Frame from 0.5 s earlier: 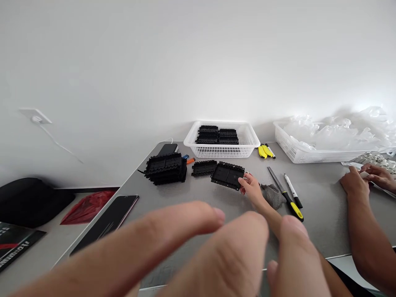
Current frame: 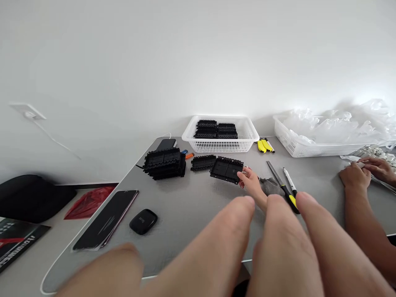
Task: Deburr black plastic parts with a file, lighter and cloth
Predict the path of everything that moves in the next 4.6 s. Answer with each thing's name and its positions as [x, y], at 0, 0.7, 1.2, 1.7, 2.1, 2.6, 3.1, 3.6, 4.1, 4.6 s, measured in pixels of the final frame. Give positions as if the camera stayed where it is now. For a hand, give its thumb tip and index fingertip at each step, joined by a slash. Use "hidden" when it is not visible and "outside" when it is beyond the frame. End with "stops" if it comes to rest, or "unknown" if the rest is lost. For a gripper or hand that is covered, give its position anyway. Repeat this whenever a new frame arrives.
black plastic plate: [226, 170] [227, 172] [225, 175] [222, 174] [222, 173] [225, 173] [224, 174] [223, 172] [231, 173] [235, 173]
red lighter: hidden hidden [246, 169] [248, 171] [247, 167] [246, 170] [254, 167] [233, 184] [229, 188] [228, 186]

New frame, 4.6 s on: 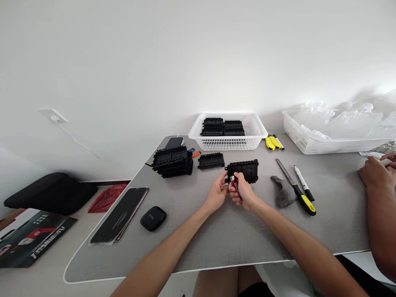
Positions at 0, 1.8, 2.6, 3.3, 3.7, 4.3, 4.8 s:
black plastic plate: [243, 171] [241, 169] [229, 164] [241, 172] [239, 171] [241, 171] [245, 172]
red lighter: [236, 185] [242, 180] [254, 167] [258, 166] [254, 171] [247, 180] [247, 179]
left hand: [233, 188]/[232, 172] [236, 183]/[231, 170] [228, 180]/[222, 168] [235, 184]/[236, 172] [233, 183]/[231, 171] [236, 184]/[236, 174] [236, 186]/[237, 176]
right hand: [234, 175]/[235, 188] [241, 172]/[241, 182] [246, 163]/[248, 169] [252, 161]/[251, 170] unknown

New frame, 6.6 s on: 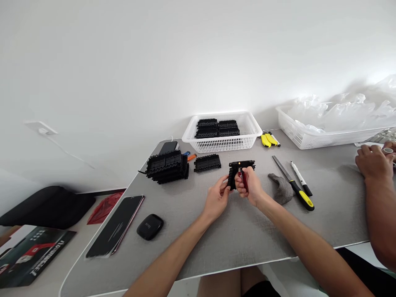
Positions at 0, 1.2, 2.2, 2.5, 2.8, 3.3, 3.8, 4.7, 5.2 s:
black plastic plate: [241, 172] [221, 175] [232, 172] [229, 170] [235, 171] stops
red lighter: [244, 179] [249, 167] [262, 158] [250, 172] [238, 187] [236, 187] [245, 180] [237, 185] [238, 183]
left hand: [232, 185]/[231, 176] [231, 187]/[226, 174] [229, 186]/[225, 171] [228, 185]/[223, 171] [233, 188]/[228, 174] stops
right hand: [241, 170]/[241, 180] [238, 169]/[240, 168] [254, 157]/[256, 161] [246, 161]/[247, 175] [232, 175]/[235, 187] [230, 180]/[234, 190] [240, 173]/[243, 181] [233, 176]/[237, 187] [234, 177]/[237, 186]

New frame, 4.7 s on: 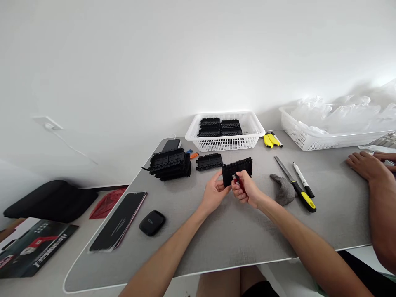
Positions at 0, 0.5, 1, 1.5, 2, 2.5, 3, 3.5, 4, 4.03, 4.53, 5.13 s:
black plastic plate: [237, 170] [239, 171] [235, 172] [226, 168] [241, 170] [235, 168] [235, 168] [241, 170] [240, 171] [239, 171] [240, 171] [229, 164]
red lighter: [239, 184] [240, 183] [254, 174] [248, 170] [259, 163] [259, 161] [251, 174] [244, 176] [248, 173] [248, 173] [244, 176] [250, 170]
left hand: [235, 187]/[230, 172] [236, 187]/[231, 173] [233, 185]/[227, 171] [229, 182]/[219, 170] [231, 181]/[232, 172] [233, 184]/[231, 173] [231, 184]/[230, 173] [235, 187]/[235, 177] [234, 187]/[234, 176] [234, 187]/[234, 176] [235, 188]/[235, 177] [224, 180]/[221, 171]
right hand: [235, 175]/[239, 187] [237, 176]/[239, 185] [252, 165]/[253, 174] [237, 169]/[242, 172] [251, 161]/[250, 165] [252, 159]/[253, 164] [251, 161]/[249, 177] [242, 169]/[244, 182] [247, 167]/[247, 179] [248, 167]/[247, 179] [243, 167]/[243, 182] [249, 160]/[243, 166]

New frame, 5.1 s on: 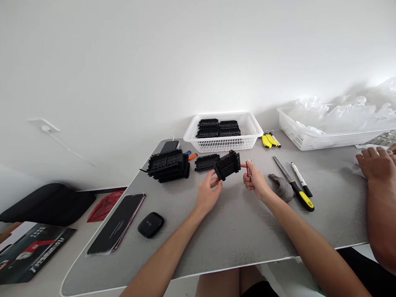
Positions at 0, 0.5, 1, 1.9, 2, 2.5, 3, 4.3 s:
black plastic plate: [227, 165] [232, 182] [234, 164] [228, 165] [229, 165] [228, 164] [227, 164] [237, 168]
red lighter: [249, 171] [245, 169] [251, 166] [251, 169] [252, 169] [250, 170] hidden [236, 186]
left hand: [223, 181]/[220, 172] [217, 178]/[218, 178] [215, 170]/[224, 171] [220, 174]/[216, 164] [221, 175]/[217, 165] [221, 175]/[217, 167] [221, 175]/[217, 169] [229, 182]/[226, 176]
right hand: [247, 160]/[242, 166] [236, 172]/[242, 178] [242, 164]/[248, 172] stops

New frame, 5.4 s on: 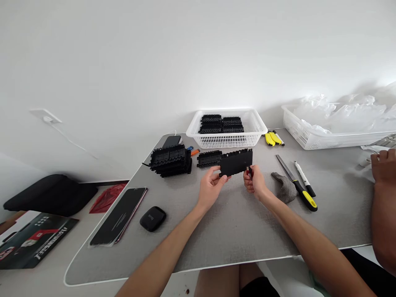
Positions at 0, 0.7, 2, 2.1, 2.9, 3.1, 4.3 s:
black plastic plate: [236, 163] [231, 160] [235, 167] [235, 168] [234, 167] [234, 167] [230, 171]
red lighter: [251, 172] [260, 159] [271, 170] stops
left hand: [228, 175]/[224, 169] [223, 173]/[219, 168] [222, 176]/[222, 172] [221, 175]/[221, 173] [221, 174]/[222, 171] [220, 175]/[221, 173] [213, 173]/[217, 173]
right hand: [248, 167]/[250, 177] [261, 156]/[257, 162] [245, 166]/[247, 164] [246, 167]/[248, 163] [245, 170]/[248, 163] [246, 168]/[248, 164] [248, 163]/[245, 171]

